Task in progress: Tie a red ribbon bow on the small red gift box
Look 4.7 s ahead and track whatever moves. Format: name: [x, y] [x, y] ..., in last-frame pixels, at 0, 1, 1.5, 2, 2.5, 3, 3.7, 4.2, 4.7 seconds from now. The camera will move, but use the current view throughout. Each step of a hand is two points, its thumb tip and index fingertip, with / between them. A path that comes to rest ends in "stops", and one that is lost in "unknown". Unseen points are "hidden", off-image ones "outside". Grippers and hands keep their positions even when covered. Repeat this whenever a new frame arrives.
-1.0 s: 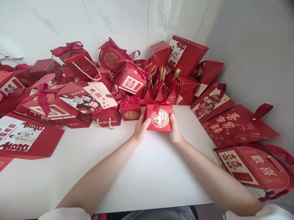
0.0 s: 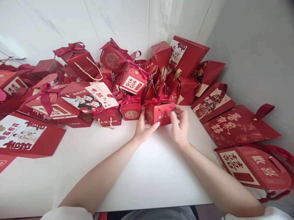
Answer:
left hand: [159, 122]/[149, 107] [150, 117]/[150, 112] [144, 115]/[150, 116] [148, 116]/[148, 114] [151, 117]/[149, 113] [153, 119]/[148, 112] [145, 114]/[147, 108] [153, 118]/[148, 108] [150, 117]/[149, 110]
right hand: [174, 112]/[176, 106] [168, 114]/[165, 107] [172, 114]/[167, 106] [173, 114]/[161, 107] [156, 122]/[160, 108] [169, 115]/[161, 109] [170, 111]/[164, 109] [168, 112]/[164, 108] [165, 117]/[163, 108]

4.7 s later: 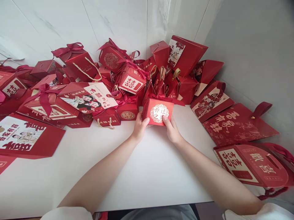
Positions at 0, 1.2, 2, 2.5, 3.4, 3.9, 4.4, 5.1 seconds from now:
small red gift box with ribbon bow: [158, 112] [162, 108] [160, 109] [161, 105] [158, 113] [151, 113] [160, 118] [155, 115]
left hand: [149, 117]/[148, 110] [153, 120]/[148, 105] [150, 116]/[147, 108] [144, 114]/[146, 107] [145, 114]/[147, 107] [138, 117]/[144, 109] [163, 131]/[151, 109] [148, 117]/[145, 106]
right hand: [164, 116]/[162, 107] [177, 113]/[163, 110] [160, 116]/[163, 113] [163, 118]/[165, 111] [167, 117]/[170, 112] [174, 117]/[167, 122] [175, 111]/[170, 114] [172, 110]/[171, 109]

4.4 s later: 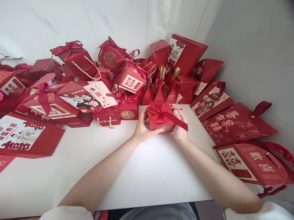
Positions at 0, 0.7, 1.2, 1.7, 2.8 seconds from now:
small red gift box with ribbon bow: [160, 117] [155, 114] [158, 118] [156, 120] [142, 143]
left hand: [163, 130]/[151, 108] [148, 116]/[145, 105] unknown
right hand: [175, 111]/[170, 113] [172, 109]/[171, 108] [180, 105]/[175, 108] [183, 106]/[164, 108] [154, 134]/[153, 111]

